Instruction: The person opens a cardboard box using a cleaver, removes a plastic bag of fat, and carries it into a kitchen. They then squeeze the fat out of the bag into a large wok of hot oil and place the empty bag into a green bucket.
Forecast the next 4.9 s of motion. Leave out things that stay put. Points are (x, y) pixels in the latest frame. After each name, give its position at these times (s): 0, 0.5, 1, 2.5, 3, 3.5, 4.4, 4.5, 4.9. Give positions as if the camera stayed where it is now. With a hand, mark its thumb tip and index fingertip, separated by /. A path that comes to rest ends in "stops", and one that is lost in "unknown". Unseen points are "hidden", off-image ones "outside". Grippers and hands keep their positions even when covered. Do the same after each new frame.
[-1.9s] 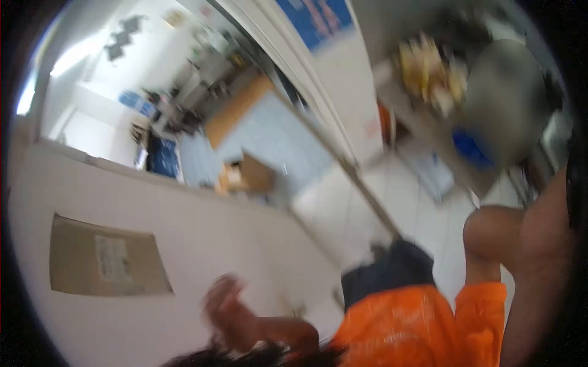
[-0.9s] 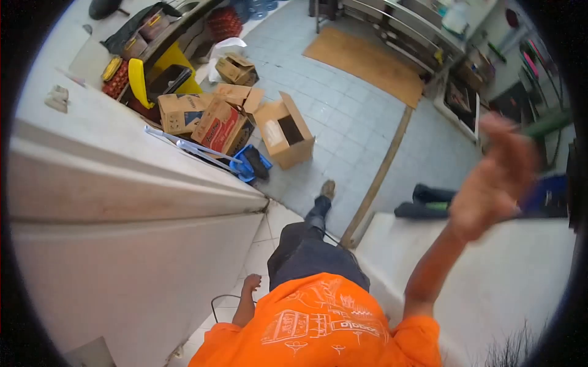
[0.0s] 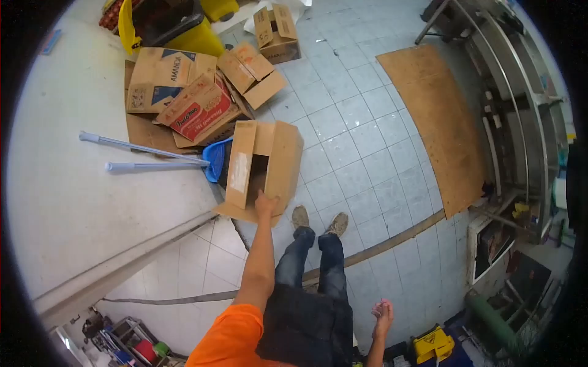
plain brown cardboard box: (264, 169) (280, 179) (276, 200) (292, 170) (301, 166) stops
left hand: (275, 193)/(262, 189) (257, 206)/(253, 205) (217, 242)/(214, 240) (284, 201)/(283, 200) (351, 209)/(347, 204) (439, 201)/(433, 198) (463, 283)/(456, 281) (462, 291)/(456, 290) (463, 304)/(463, 301)
right hand: (384, 302)/(379, 301) (351, 219)/(347, 219) (358, 184)/(347, 180) (383, 277)/(384, 274) (403, 285)/(402, 283) (387, 317)/(386, 313) outside outside outside

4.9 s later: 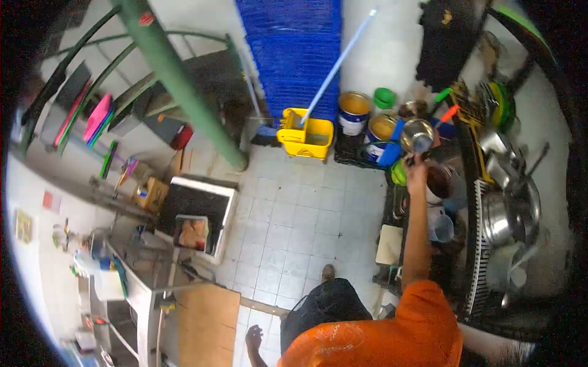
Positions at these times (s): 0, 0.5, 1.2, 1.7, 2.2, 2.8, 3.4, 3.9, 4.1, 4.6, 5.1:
steel cleaver with black handle: hidden (244, 205) outside outside outside outside outside outside outside outside outside
left hand: (258, 329)/(257, 324) (276, 363)/(277, 360) outside outside outside outside outside outside stops
right hand: (419, 151)/(414, 151) (247, 201)/(244, 199) outside outside outside outside outside outside outside outside outside

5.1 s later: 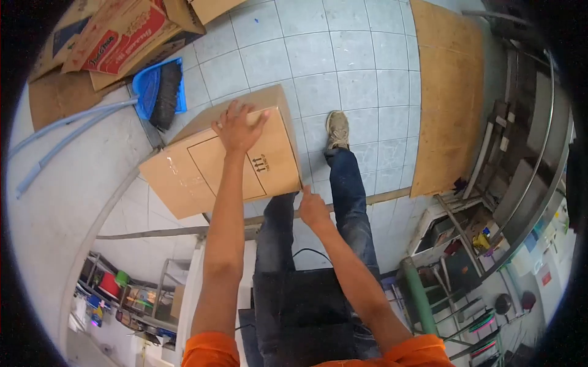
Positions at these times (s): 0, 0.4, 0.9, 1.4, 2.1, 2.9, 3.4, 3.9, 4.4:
plain brown cardboard box: (230, 153) (235, 153) (250, 145) (258, 135) (274, 134) (250, 140) (250, 140) (250, 137) (302, 66)
steel cleaver with black handle: (300, 170) (302, 167) (318, 200) (377, 180) (378, 184) (315, 149) (303, 139) (313, 144) (412, 190)
left hand: (265, 112)/(249, 105) (270, 122)/(252, 110) (299, 128)/(305, 107) (298, 157)/(314, 140) (284, 113)/(300, 102) (260, 102)/(271, 88) (268, 97)/(284, 86) (260, 95)/(268, 94) (255, 154)/(279, 126)
right hand: (302, 192)/(304, 180) (305, 191)/(309, 174) (324, 221)/(328, 210) (379, 195)/(376, 191) (378, 198)/(374, 196) (329, 173)/(326, 152) (320, 165)/(317, 148) (328, 169)/(326, 151) (404, 217)/(397, 213)

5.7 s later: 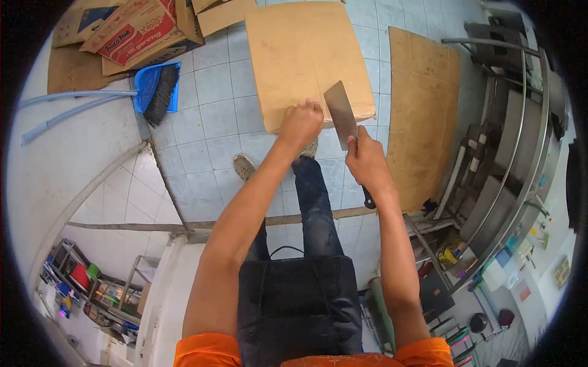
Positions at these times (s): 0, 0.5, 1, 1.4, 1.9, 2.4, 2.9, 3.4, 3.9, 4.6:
plain brown cardboard box: (309, 66) (301, 69) (309, 68) (294, 72) (291, 68) (295, 62) (297, 54) (281, 55) (306, 83) (307, 90)
steel cleaver with black handle: (344, 124) (340, 107) (343, 108) (324, 115) (319, 113) (319, 109) (318, 79) (288, 54) (324, 89) (330, 79)
left hand: (318, 118)/(313, 106) (322, 115)/(319, 109) (326, 122)/(323, 121) (306, 126)/(300, 125) (302, 121)/(299, 103) (305, 123)/(272, 69) (306, 121)/(291, 67) (296, 125)/(281, 75) (314, 96)/(286, 81) (318, 94)/(277, 78)
right hand: (352, 135)/(355, 137) (353, 126)/(358, 124) (352, 126)/(358, 122) (333, 133)/(340, 127) (326, 128)/(335, 123) (329, 126)/(334, 120) (327, 95)/(331, 89) (297, 69)/(301, 63) (335, 98)/(338, 95) (341, 86)/(345, 84)

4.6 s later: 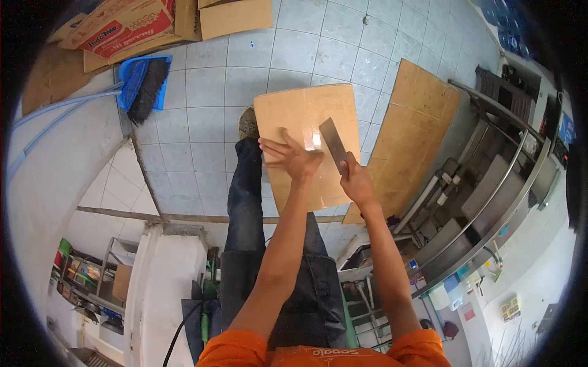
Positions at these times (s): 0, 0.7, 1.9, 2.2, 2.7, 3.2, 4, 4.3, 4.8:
plain brown cardboard box: (308, 147) (302, 150) (297, 151) (297, 150) (303, 150) (304, 150) (308, 150) (307, 151) (308, 162)
steel cleaver with black handle: (334, 148) (318, 122) (301, 129) (306, 140) (322, 207) (340, 236) (359, 164) (356, 166) (354, 185)
left hand: (318, 151)/(280, 127) (309, 155)/(287, 128) (307, 147)/(279, 134) (296, 155)/(269, 131) (302, 135)/(286, 90) (305, 133)/(287, 92) (319, 141)/(274, 106) (314, 143)/(276, 110) (304, 148)/(285, 117)
right hand: (343, 160)/(347, 157) (325, 132)/(330, 133) (306, 146)/(315, 143) (315, 159)/(319, 155) (331, 223)/(333, 213) (349, 249)/(350, 239) (343, 171)/(360, 163) (340, 174)/(360, 166) (337, 192)/(356, 184)

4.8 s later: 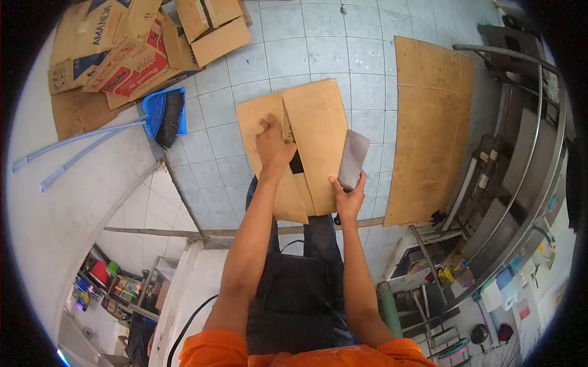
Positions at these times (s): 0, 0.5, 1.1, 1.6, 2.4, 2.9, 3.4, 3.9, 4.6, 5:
plain brown cardboard box: (296, 149) (266, 115) (229, 164) (219, 150) (189, 141) (182, 144) (181, 142) (182, 143) stops
steel cleaver with black handle: (352, 165) (315, 187) (314, 175) (295, 174) (240, 137) (240, 137) (238, 149) (233, 182) (254, 177) (237, 150)
left hand: (289, 136)/(265, 111) (237, 131)/(271, 91) (244, 178)/(260, 162) (259, 159)/(243, 129) (215, 130)/(202, 110) (213, 124)/(202, 108) (211, 119)/(202, 104) (212, 117)/(201, 102) (220, 136)/(202, 105) (213, 134)/(204, 104)
right hand: (333, 175)/(356, 165) (298, 206)/(304, 201) (314, 182)/(311, 181) (301, 180)/(300, 179) (248, 145)/(252, 146) (244, 146)/(249, 149) (241, 158)/(247, 159) (241, 187)/(246, 184) (257, 185)/(260, 183) (242, 158)/(248, 161)

